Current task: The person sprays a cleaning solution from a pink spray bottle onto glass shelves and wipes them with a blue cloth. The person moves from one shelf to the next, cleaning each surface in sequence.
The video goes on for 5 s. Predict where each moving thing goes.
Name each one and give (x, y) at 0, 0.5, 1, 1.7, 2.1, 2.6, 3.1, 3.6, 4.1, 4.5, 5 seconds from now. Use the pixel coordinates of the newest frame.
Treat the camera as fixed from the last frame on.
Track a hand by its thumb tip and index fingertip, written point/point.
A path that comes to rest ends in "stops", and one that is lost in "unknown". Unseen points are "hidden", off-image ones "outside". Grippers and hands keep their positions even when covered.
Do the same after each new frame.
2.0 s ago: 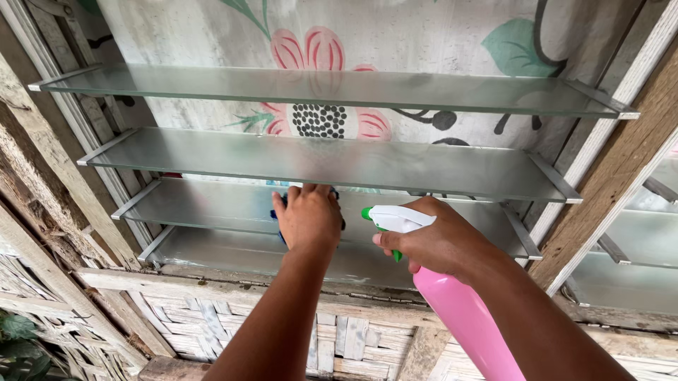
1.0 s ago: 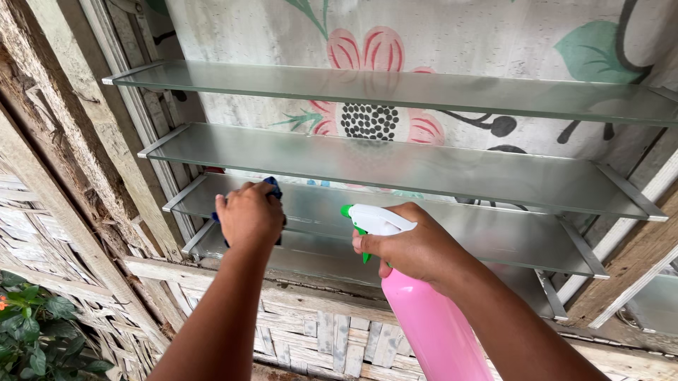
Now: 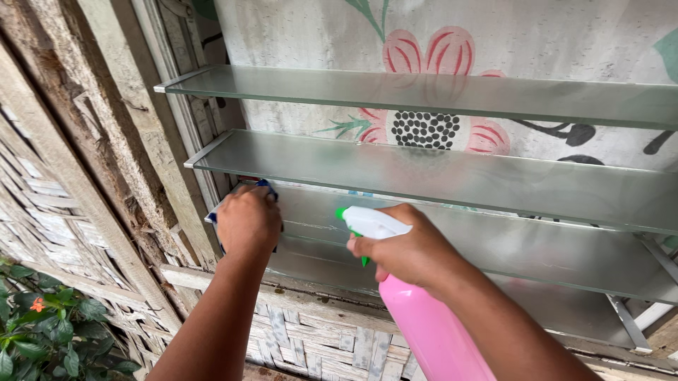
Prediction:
pink spray bottle: (417, 302) (440, 302) (480, 319) (513, 337) (564, 347) (573, 344) (599, 356) (613, 355) (658, 375) (646, 371) (646, 375)
blue cloth: (246, 208) (270, 206) (273, 210) (341, 223) (306, 219) (394, 231) (363, 225) (409, 239) (387, 230) (455, 243) (430, 242)
left hand: (266, 196)/(266, 191) (294, 190)/(288, 193) (299, 191)/(296, 201) (371, 209)/(366, 201) (332, 199)/(325, 198) (426, 220)/(421, 210) (386, 200)/(382, 211) (441, 218)/(428, 213) (417, 207)/(406, 210) (491, 230)/(482, 222) (464, 224)/(456, 218)
right hand: (347, 244)/(358, 243) (377, 242)/(384, 244) (417, 250)/(431, 239) (443, 267)/(450, 254) (482, 281)/(497, 259) (491, 272)/(488, 265) (498, 278)/(511, 281) (529, 274)/(545, 260) (571, 289)/(573, 275) (558, 289)/(559, 274) (559, 295)/(567, 267)

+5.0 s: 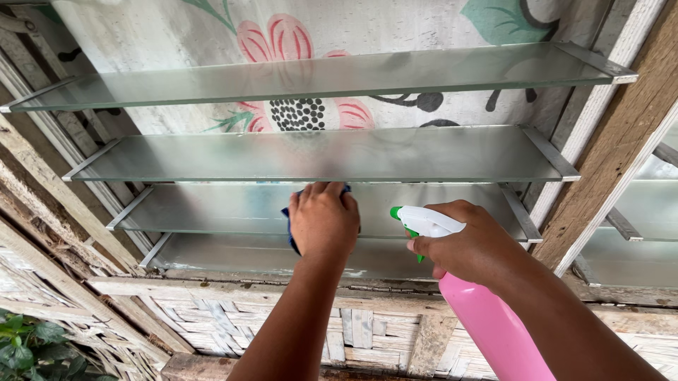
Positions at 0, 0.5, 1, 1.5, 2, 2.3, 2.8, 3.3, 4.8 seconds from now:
pink spray bottle: (477, 300) (472, 289) (499, 301) (521, 302) (547, 312) (557, 320) (581, 321) (607, 333) (624, 330)
blue cloth: (318, 215) (320, 214) (318, 213) (357, 214) (397, 217) (376, 212) (434, 217) (394, 211) (450, 210)
left hand: (344, 194)/(342, 189) (345, 191)/(342, 186) (339, 184)/(340, 191) (384, 191)/(383, 185) (425, 199)/(423, 194) (405, 189)/(399, 181) (472, 205)/(460, 200) (424, 189)/(417, 181) (490, 193)/(472, 185)
right hand: (409, 244)/(425, 219) (404, 228)/(406, 222) (413, 240)/(436, 234) (440, 232)/(454, 233) (472, 243)/(487, 229) (475, 244)/(497, 237) (507, 238)/(536, 226) (515, 254)/(528, 246) (560, 242)/(584, 230)

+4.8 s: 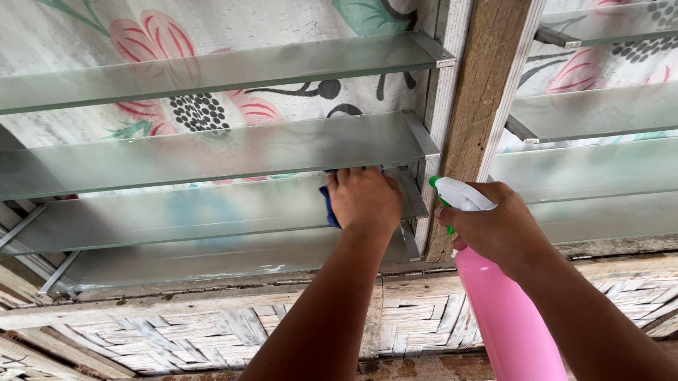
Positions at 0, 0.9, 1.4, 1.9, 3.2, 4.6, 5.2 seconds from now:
pink spray bottle: (494, 283) (462, 274) (440, 280) (431, 281) (419, 271) (336, 278) (318, 280)
blue cloth: (355, 196) (293, 204) (301, 205) (283, 207) (277, 210) (192, 212) (210, 215)
left hand: (387, 176)/(373, 170) (323, 182)/(314, 174) (329, 188)/(325, 183) (310, 191)/(305, 185) (300, 195)/(299, 183) (210, 198)/(212, 188) (235, 201)/(233, 187)
right hand: (439, 213)/(463, 201) (407, 202)/(435, 184) (385, 217)/(415, 203) (379, 223)/(399, 206) (358, 222)/(379, 212) (266, 226)/(293, 202) (256, 234)/(270, 215)

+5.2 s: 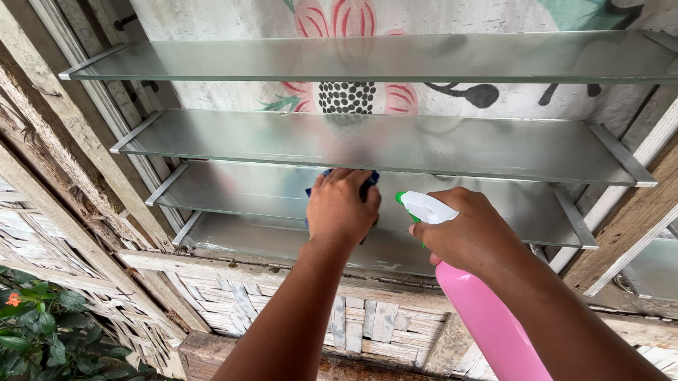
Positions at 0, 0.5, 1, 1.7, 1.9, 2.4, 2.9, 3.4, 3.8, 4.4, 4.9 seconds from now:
pink spray bottle: (475, 291) (465, 287) (421, 275) (375, 270) (363, 266) (355, 262) (368, 265) (378, 271) (384, 271) (395, 267) (403, 267)
blue cloth: (342, 199) (317, 195) (266, 192) (229, 190) (215, 189) (210, 192) (256, 194) (246, 198) (251, 194) (259, 195) (229, 190)
left hand: (371, 189)/(367, 174) (343, 181)/(340, 167) (281, 174)/(281, 178) (232, 187)/(236, 178) (218, 190)/(221, 178) (222, 181)/(224, 168) (279, 183)/(277, 171) (299, 215)/(270, 168) (270, 216)/(273, 169) (298, 201)/(286, 169) (257, 175)/(254, 165)
right hand: (410, 229)/(417, 211) (402, 229)/(415, 205) (348, 227)/(357, 218) (302, 224)/(315, 213) (294, 220)/(308, 211) (287, 219)/(302, 211) (307, 219)/(325, 206) (321, 225)/(335, 223) (327, 222)/(341, 222) (335, 214)/(355, 199) (344, 216)/(355, 210)

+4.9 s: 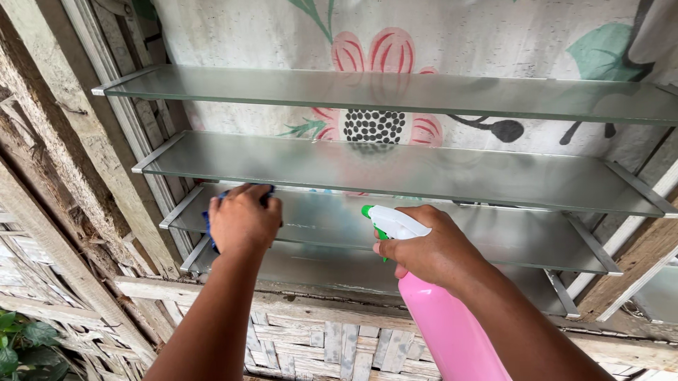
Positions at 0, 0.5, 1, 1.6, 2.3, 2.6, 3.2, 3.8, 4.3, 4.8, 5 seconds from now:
pink spray bottle: (433, 297) (434, 300) (461, 308) (500, 319) (569, 341) (583, 343) (588, 350) (592, 354) (604, 354) (632, 355) (654, 356)
blue cloth: (239, 215) (199, 212) (271, 215) (355, 225) (385, 236) (358, 233) (439, 237) (403, 242) (412, 239) (511, 242) (514, 242)
left hand: (270, 201)/(265, 190) (231, 194)/(223, 184) (298, 203)/(299, 191) (383, 213)/(378, 198) (418, 217)/(396, 210) (395, 214)/(376, 202) (478, 232)/(465, 219) (440, 225)/(421, 217) (450, 225)/(434, 212) (564, 250)/(545, 223) (548, 288)/(548, 222)
right hand: (372, 246)/(380, 239) (360, 256)/(373, 252) (391, 253)/(397, 250) (434, 252)/(440, 244) (502, 268)/(510, 252) (519, 272)/(525, 257) (526, 269)/(536, 253) (528, 272)/(528, 258) (544, 276)/(550, 263) (580, 277)/(590, 262) (602, 275)/(603, 263)

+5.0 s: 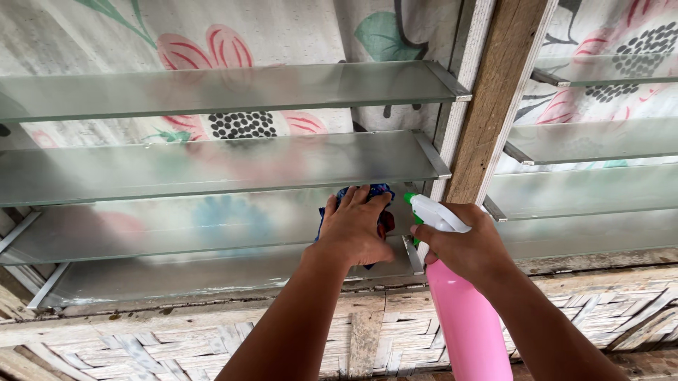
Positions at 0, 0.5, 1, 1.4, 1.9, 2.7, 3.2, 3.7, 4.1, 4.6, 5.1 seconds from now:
pink spray bottle: (457, 290) (478, 288) (503, 301) (515, 300) (510, 300) (439, 292) (400, 295) (402, 292) (356, 290) (330, 298) (329, 293)
blue cloth: (358, 216) (358, 203) (354, 203) (333, 206) (370, 205) (309, 216) (249, 227) (208, 228) (205, 232) (143, 234) (181, 226)
left hand: (385, 251)/(385, 193) (377, 233)/(388, 194) (384, 194)/(378, 187) (365, 188)/(352, 186) (403, 198)/(397, 193) (338, 204)/(334, 199) (280, 210)/(277, 205) (238, 213)/(236, 201) (232, 218)/(231, 206) (172, 218)/(172, 206) (208, 213)/(208, 200)
right hand: (415, 232)/(425, 221) (436, 228)/(453, 217) (434, 235)/(443, 225) (450, 229)/(456, 234) (454, 233)/(466, 227) (392, 233)/(394, 229) (354, 241)/(373, 223) (362, 239)/(371, 226) (313, 240)/(328, 225) (272, 249)/(300, 228) (279, 241)/(308, 223)

